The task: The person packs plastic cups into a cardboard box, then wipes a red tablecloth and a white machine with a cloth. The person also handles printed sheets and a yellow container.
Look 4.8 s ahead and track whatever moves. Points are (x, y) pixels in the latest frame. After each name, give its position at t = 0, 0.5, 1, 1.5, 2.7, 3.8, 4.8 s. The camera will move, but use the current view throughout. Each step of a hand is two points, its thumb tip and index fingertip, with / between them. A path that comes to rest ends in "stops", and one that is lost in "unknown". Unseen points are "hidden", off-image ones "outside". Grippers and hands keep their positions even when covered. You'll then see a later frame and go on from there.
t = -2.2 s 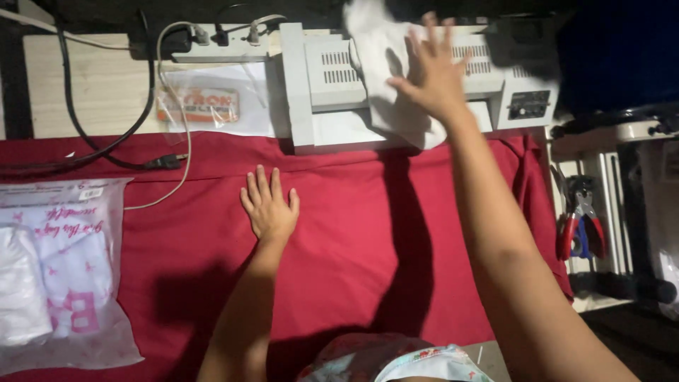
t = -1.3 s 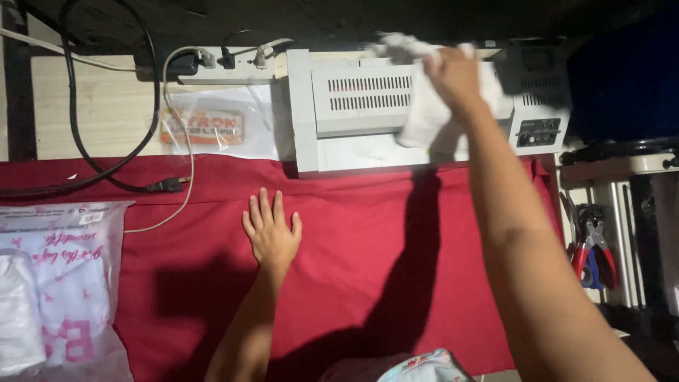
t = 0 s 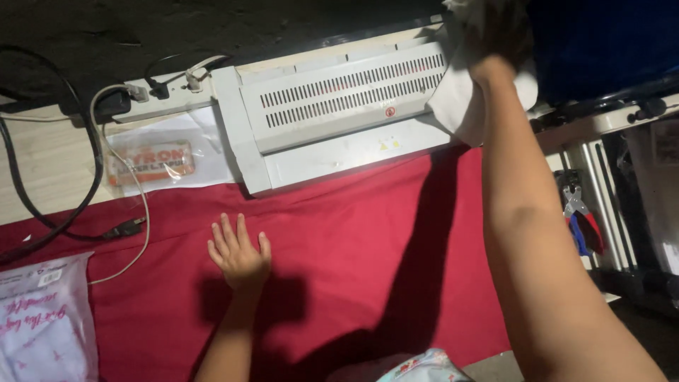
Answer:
white cloth: (475, 80) (482, 80) (482, 97) (491, 139) (225, 142) (381, 171) (444, 304)
left hand: (260, 234)/(237, 215) (264, 235)/(240, 216) (262, 236)/(240, 216) (262, 236)/(239, 216) (261, 241)/(236, 221) (263, 239)/(240, 220) (268, 243)/(250, 224)
right hand: (461, 43)/(485, 18) (497, 55)/(501, 43) (499, 52)/(502, 61) (536, 110)/(530, 116) (206, 122)/(203, 106) (420, 172)/(411, 150) (447, 323)/(454, 310)

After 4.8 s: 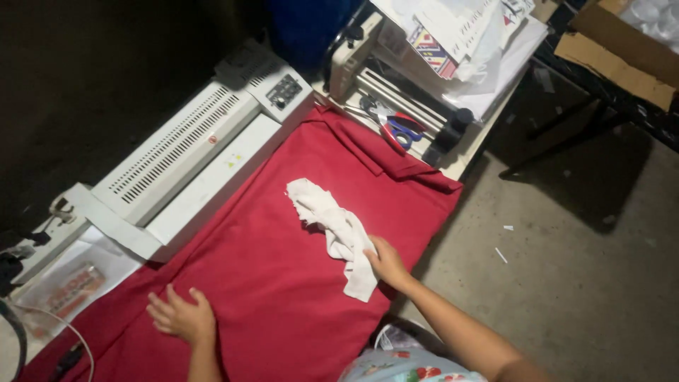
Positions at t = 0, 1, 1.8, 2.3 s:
white cloth: (337, 233) (391, 205) (389, 131) (389, 131)
left hand: (195, 289)/(171, 284) (372, 213)/(360, 203) (397, 125)/(381, 129) (441, 96)/(424, 90)
right hand: (366, 249)/(368, 237) (453, 182)/(436, 180) (532, 40)/(516, 43) outside

